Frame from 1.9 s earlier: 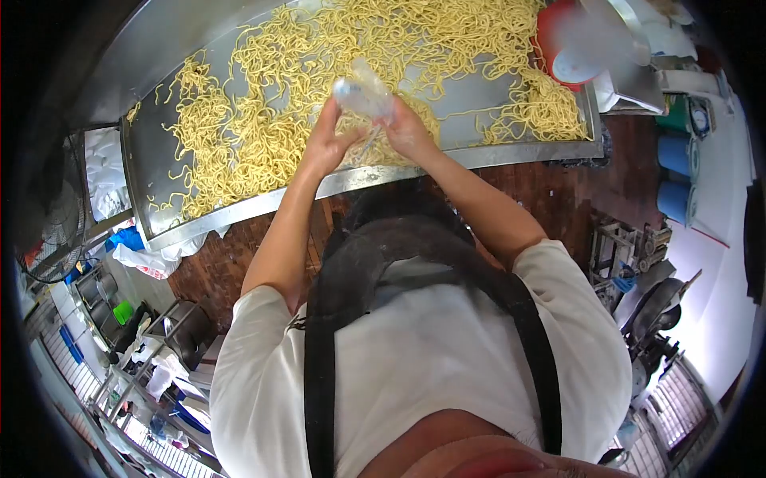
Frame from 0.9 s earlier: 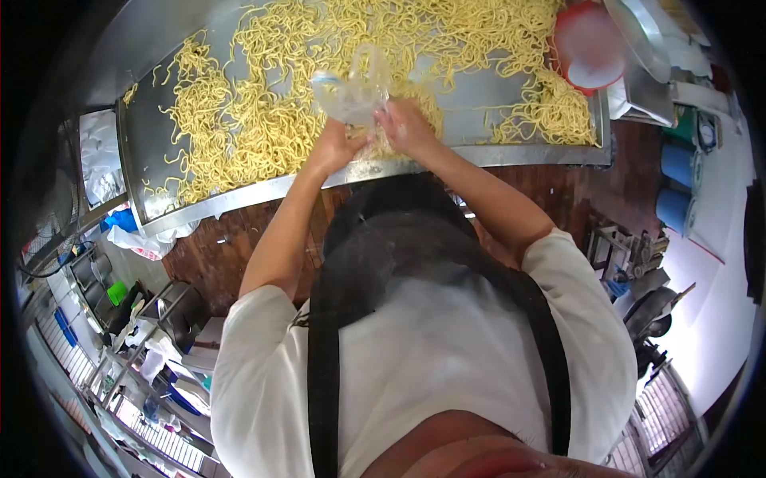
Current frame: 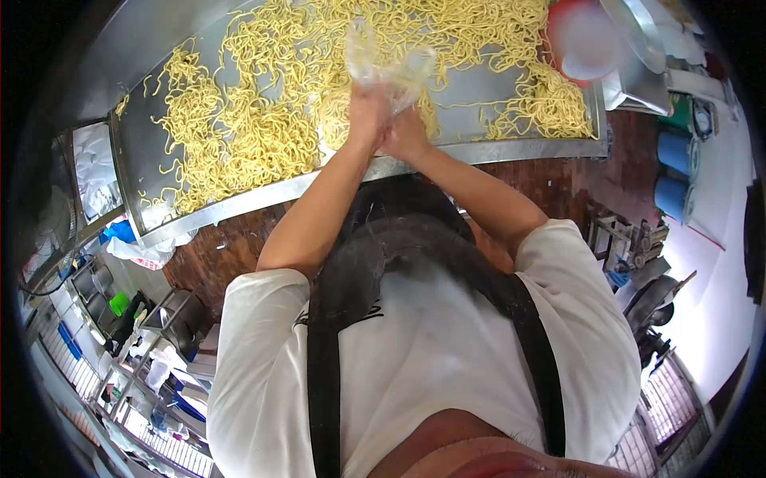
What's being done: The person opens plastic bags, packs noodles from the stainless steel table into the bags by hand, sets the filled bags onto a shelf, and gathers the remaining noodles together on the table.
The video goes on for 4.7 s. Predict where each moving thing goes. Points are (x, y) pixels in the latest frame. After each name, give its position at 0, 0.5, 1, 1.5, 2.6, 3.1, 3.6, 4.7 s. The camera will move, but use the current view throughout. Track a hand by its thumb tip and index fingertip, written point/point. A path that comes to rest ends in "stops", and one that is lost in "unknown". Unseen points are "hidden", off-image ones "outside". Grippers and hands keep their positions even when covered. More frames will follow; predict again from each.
clear plastic bag of noodles: (377, 110) (423, 101) (419, 94) (392, 127) (394, 109) (402, 111) (403, 118) (580, 369)
left hand: (380, 86)/(383, 76) (305, 80)/(335, 75) (381, 109)/(395, 110) (362, 121)/(363, 113) (358, 114)/(355, 108) (362, 101)/(362, 86) (371, 106)/(373, 101) (596, 365)/(596, 363)
right hand: (365, 130)/(371, 96) (354, 98)/(353, 91) (417, 144)/(408, 141) (369, 98)/(370, 95) (365, 106)/(362, 106) (378, 117)/(364, 103) (369, 110)/(375, 99) (545, 398)/(546, 396)

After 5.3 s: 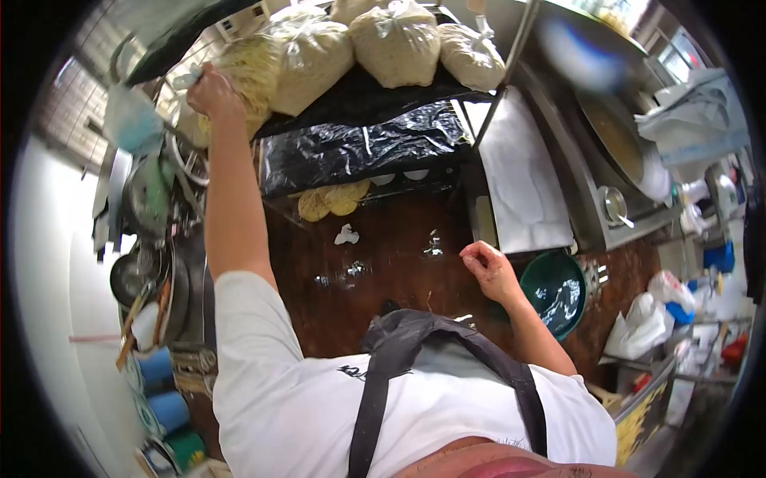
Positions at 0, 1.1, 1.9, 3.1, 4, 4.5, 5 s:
clear plastic bag of noodles: (245, 81) (280, 45) (280, 45) (280, 45) hidden hidden hidden
translucent plastic bag: hidden hidden (694, 182) (647, 248) (591, 452) (593, 473) outside
left hand: (205, 69)/(219, 67) (541, 142)/(538, 135) (696, 181)/(692, 165) (653, 237)/(649, 230) (620, 445)/(621, 440) (604, 466)/(601, 465) outside
right hand: (466, 260)/(467, 257) (699, 199)/(707, 198) (693, 199)/(696, 191) (622, 276)/(640, 257) (598, 454)/(590, 457) (599, 475)/(591, 477) outside

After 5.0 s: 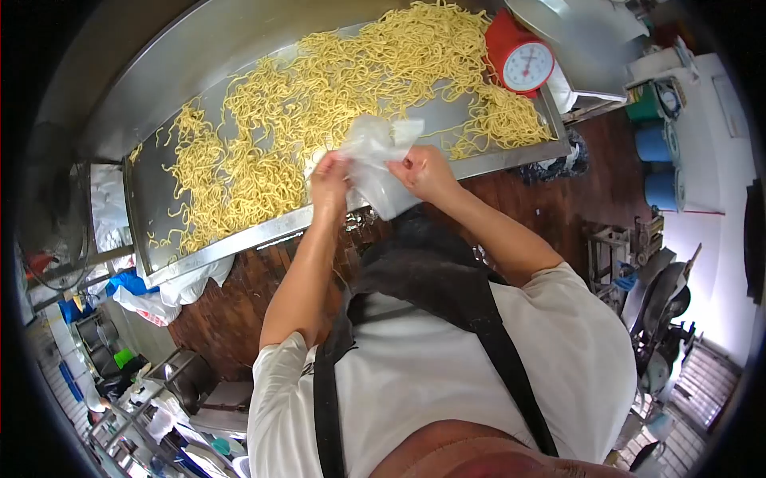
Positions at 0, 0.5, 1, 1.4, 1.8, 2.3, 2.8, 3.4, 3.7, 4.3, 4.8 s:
translucent plastic bag: (373, 161) (386, 109) (306, 102) (304, 69) (291, 65) (315, 42) (332, 47) (355, 43) (323, 53) (347, 46) (353, 36)
loose yellow noodles: (401, 62) (401, 62) (411, 59) (419, 88) (415, 93) (399, 100) (397, 101) (381, 118) (371, 60) (428, 94) (421, 98)
left hand: (343, 157)/(347, 154) (349, 106)/(348, 86) (280, 138)/(280, 136) (263, 92)/(276, 88) (277, 109)/(275, 109) (286, 42)/(277, 38) (299, 42)/(294, 46) (360, 74)/(345, 89) (367, 122)/(365, 137) (305, 68)/(310, 77) (311, 43)/(318, 44)
right hand: (393, 165)/(406, 166) (396, 90)/(392, 75) (413, 33)/(415, 15) (431, 68)/(433, 56) (431, 99)/(415, 67) (413, 101)/(407, 80) (420, 102)/(414, 83) (372, 98)/(369, 101) (383, 31)/(366, 37) (439, 78)/(440, 57) (442, 83)/(442, 69)

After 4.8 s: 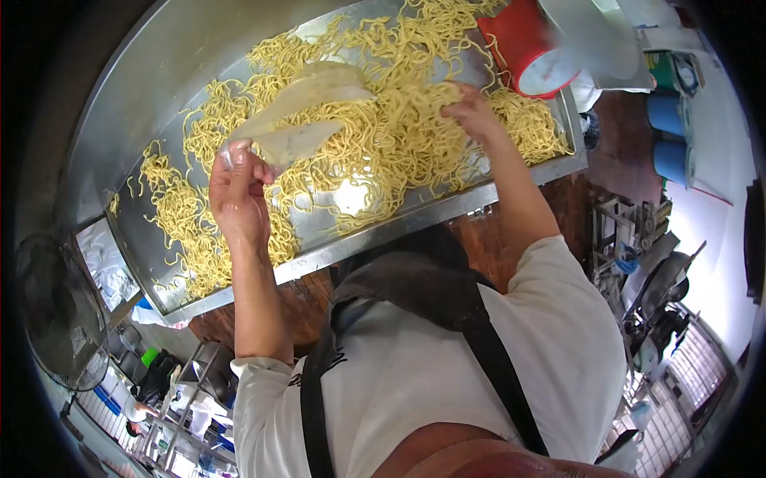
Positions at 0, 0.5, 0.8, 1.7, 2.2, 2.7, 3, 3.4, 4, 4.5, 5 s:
translucent plastic bag: (302, 110) (333, 123) (318, 131) (311, 145) (319, 158) (316, 168) (298, 176) (271, 192) (246, 228) (232, 260) (230, 253)
loose yellow noodles: (413, 125) (373, 167) (373, 146) (352, 152) (383, 137) (475, 132) (359, 173) (366, 139) (349, 125) stops
left hand: (242, 151)/(254, 139) (367, 206)/(342, 153) (302, 198)/(285, 157) (301, 188)/(289, 138) (261, 199)/(255, 150) (274, 200)/(268, 159) (290, 221)/(282, 171) (224, 219)/(235, 212) (209, 243)/(221, 245) (200, 280)/(210, 269) (200, 290)/(210, 274)
right hand: (440, 113)/(439, 88) (306, 121)/(304, 105) (385, 143)/(377, 101) (345, 150)/(338, 118) (351, 159)/(342, 128) (457, 141)/(459, 116) (344, 170)/(321, 143) (340, 175)/(326, 138) (294, 170)/(270, 151) (283, 209)/(265, 191) (233, 242)/(213, 239)

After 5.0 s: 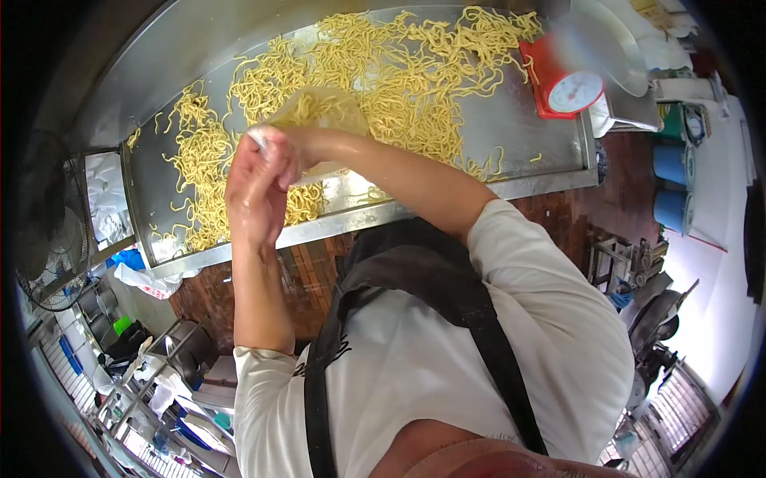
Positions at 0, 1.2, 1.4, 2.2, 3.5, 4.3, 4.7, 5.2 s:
translucent plastic bag: (321, 117) (313, 107) (286, 136) (301, 132) (336, 98) (330, 111) (330, 106) (297, 133)
left hand: (268, 145)/(280, 140) (255, 127)/(265, 105) (226, 158)/(235, 133) (242, 171)/(244, 144) (279, 123)/(270, 106) (261, 147)/(248, 133) (266, 134)/(260, 117) (254, 161)/(256, 129)
right hand: (279, 162)/(257, 154) (281, 154)/(272, 150) (340, 147)/(335, 129) (278, 170)/(272, 166) (323, 126)/(311, 125) (479, 34)/(478, 30) (293, 141)/(287, 125) (308, 157)/(297, 155)

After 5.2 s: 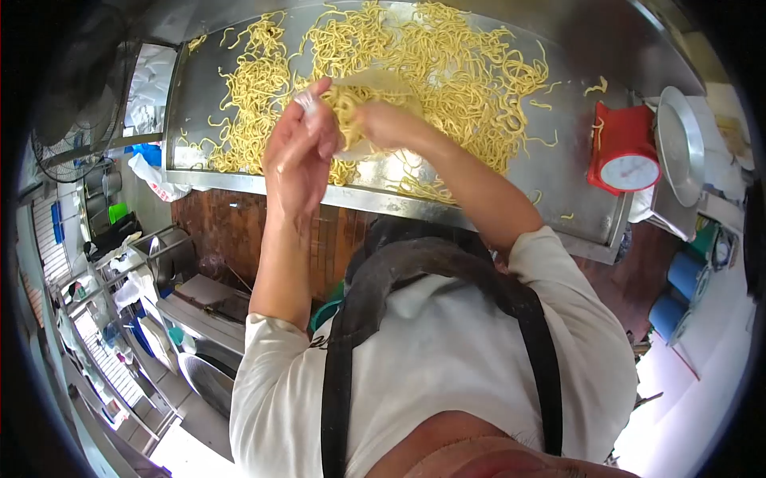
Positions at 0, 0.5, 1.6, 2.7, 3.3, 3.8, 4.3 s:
translucent plastic bag: (365, 108) (322, 133) (318, 141) (373, 158) (370, 163) (369, 165) (369, 145)
left hand: (313, 118)/(326, 86) (274, 139)/(293, 106) (240, 111)/(260, 104) (341, 119)/(338, 124) (357, 108)/(360, 109) (358, 100)/(363, 106) (337, 89)/(328, 100)
right hand: (361, 127)/(351, 122) (373, 113)/(370, 98) (405, 104)/(400, 92) (363, 88)/(359, 87) (357, 130)/(355, 121) (359, 125)/(357, 115) (407, 201)/(419, 202)

